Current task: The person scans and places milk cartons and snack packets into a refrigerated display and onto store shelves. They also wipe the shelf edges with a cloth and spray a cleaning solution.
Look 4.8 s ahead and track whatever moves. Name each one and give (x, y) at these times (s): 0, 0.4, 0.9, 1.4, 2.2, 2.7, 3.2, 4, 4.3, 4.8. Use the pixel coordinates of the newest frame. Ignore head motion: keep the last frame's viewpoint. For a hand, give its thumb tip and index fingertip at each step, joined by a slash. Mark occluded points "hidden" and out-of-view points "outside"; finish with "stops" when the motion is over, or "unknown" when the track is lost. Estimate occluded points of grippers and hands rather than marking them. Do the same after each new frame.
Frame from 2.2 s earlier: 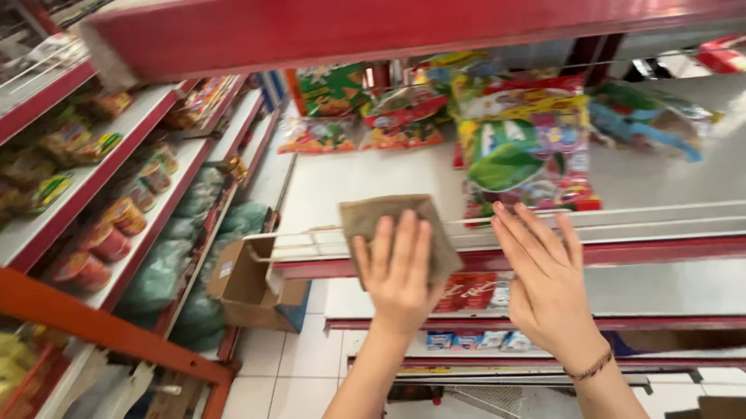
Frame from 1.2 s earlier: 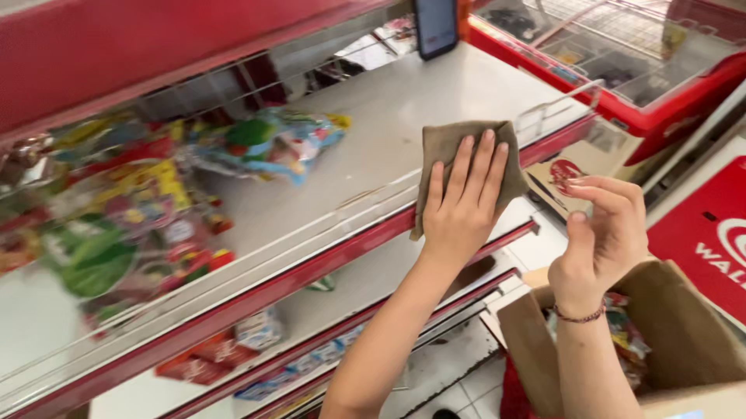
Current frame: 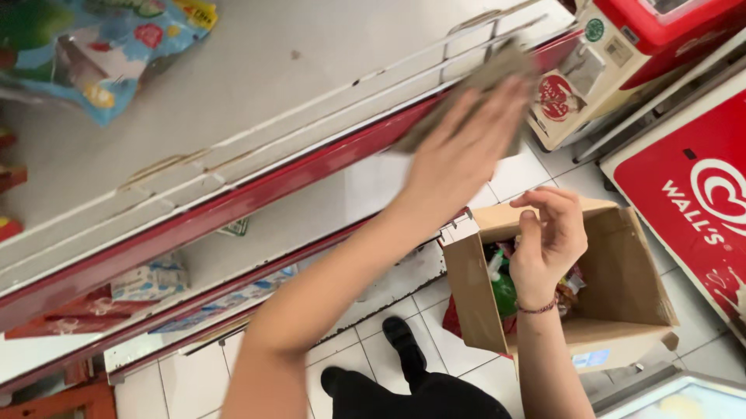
olive-brown cloth: (472, 98) (347, 170) outside outside outside outside (39, 327) (520, 97) (577, 26) hidden
left hand: (489, 138)/(520, 92) (367, 190)/(382, 159) outside outside outside outside (98, 335)/(38, 300) (554, 95)/(573, 53) (573, 74)/outside unknown
right hand: (529, 209)/(532, 196) (426, 230)/(423, 220) (116, 350)/(96, 349) (27, 334)/outside (87, 360)/(25, 348) (59, 367)/outside (133, 328)/(75, 320) (601, 199)/(602, 169) (595, 153)/(596, 125) outside

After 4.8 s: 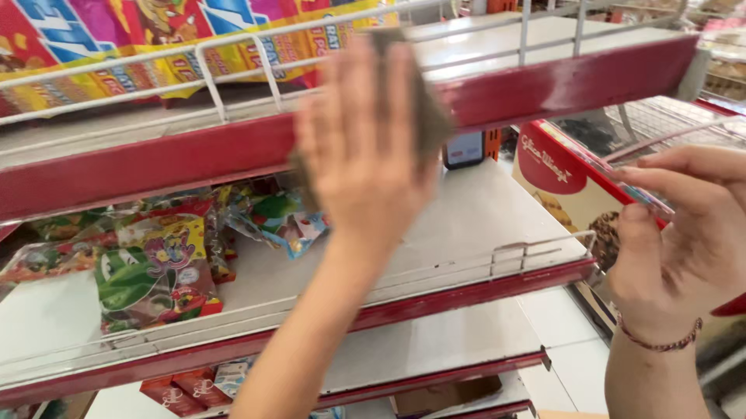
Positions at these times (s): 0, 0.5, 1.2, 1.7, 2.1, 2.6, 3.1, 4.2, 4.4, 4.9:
olive-brown cloth: (375, 116) (555, 85) outside outside outside outside outside (331, 125) (467, 95) (605, 89)
left hand: (431, 112)/(394, 50) (608, 112)/(625, 86) outside outside outside outside outside (354, 169)/(368, 122) (490, 143)/(514, 91) (645, 144)/(695, 92)
right hand: (635, 202)/(634, 189) (612, 220)/(595, 176) (96, 277)/(68, 227) (74, 242)/(22, 177) (113, 237)/(60, 187) (70, 246)/(50, 177) (95, 237)/(60, 172) (385, 211)/(428, 161) (506, 206)/(557, 157) (644, 239)/(698, 202)

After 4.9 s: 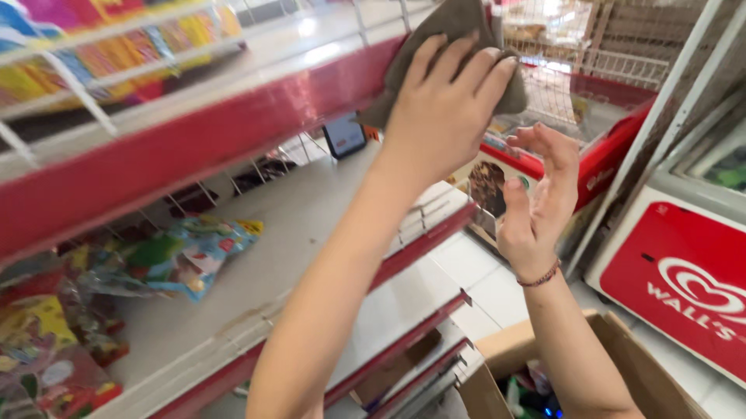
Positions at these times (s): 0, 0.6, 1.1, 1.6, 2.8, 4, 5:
olive-brown cloth: (449, 61) (361, 379) (394, 362) (431, 330) outside outside (367, 409)
left hand: (491, 101)/(512, 51) (376, 396)/(382, 368) (408, 375)/(411, 350) (433, 357)/(439, 331) outside outside (377, 404)/(370, 380)
right hand: (512, 180)/(538, 139) (502, 322)/(506, 303) (495, 351)/(493, 335) (479, 379)/(476, 364) outside outside outside

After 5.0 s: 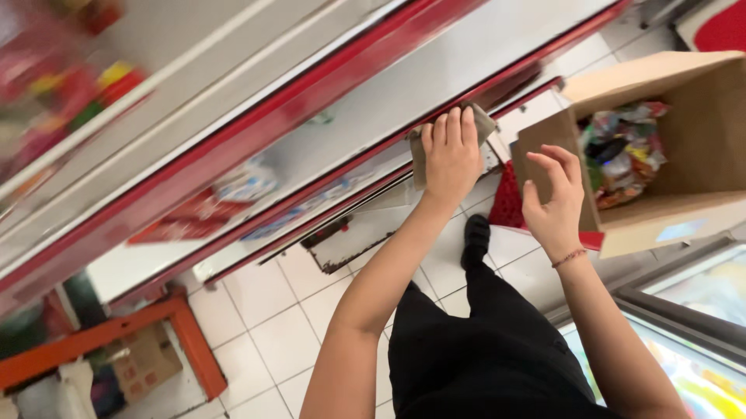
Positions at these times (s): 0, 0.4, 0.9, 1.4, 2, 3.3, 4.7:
olive-brown cloth: (450, 140) (568, 74) (694, 162) (659, 172) stops
green checked cloth: hidden hidden hidden hidden (554, 155) (621, 169) outside
green spray bottle: (585, 163) (585, 163) (585, 163) (585, 163) (587, 175) (662, 125) (662, 125)
left hand: (470, 135)/(467, 107) (606, 59)/(611, 28) (691, 175)/(711, 149) (609, 193)/(611, 187) (559, 174)/(581, 164) (613, 169)/(626, 157) (528, 30)/outside
right hand: (532, 182)/(531, 156) (632, 160)/(635, 138) (725, 195)/(735, 178) (702, 247)/(715, 232) (687, 232)/(695, 217) (666, 213)/(674, 196) (715, 23)/(658, 15)

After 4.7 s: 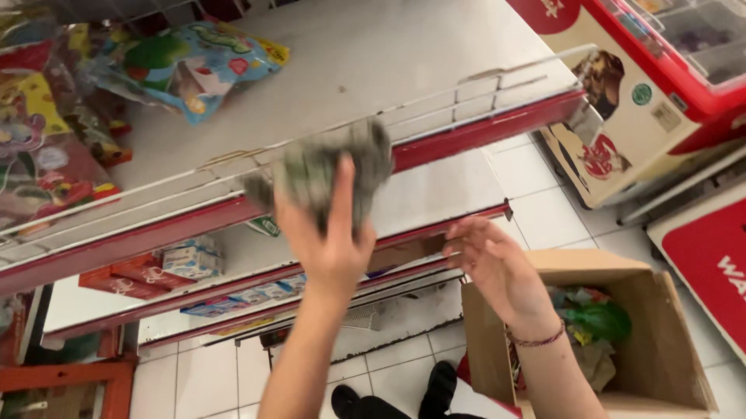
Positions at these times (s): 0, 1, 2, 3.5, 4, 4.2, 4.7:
green checked cloth: (326, 172) (386, 168) (183, 225) (38, 291) outside (15, 302) (243, 223)
left hand: (356, 217)/(345, 174) (414, 179)/(425, 171) (194, 231)/(190, 218) (36, 320)/(8, 300) outside (27, 324)/outside (259, 238)/(247, 210)
right hand: (489, 242)/(464, 227) (566, 200)/(567, 190) (231, 258)/(220, 249) (138, 299)/(112, 276) (118, 304)/(95, 280) (105, 303)/(81, 280) (271, 261)/(268, 244)

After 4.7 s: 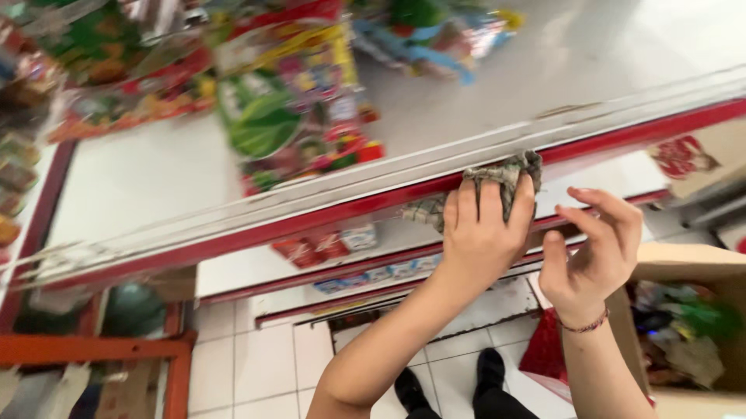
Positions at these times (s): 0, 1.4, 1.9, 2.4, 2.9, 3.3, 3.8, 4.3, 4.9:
green checked cloth: (487, 190) outside outside outside outside outside outside outside outside
right hand: (553, 225)/(564, 206) outside outside outside outside outside outside/(195, 5) (159, 5)/(170, 22) (180, 8)/(175, 14)

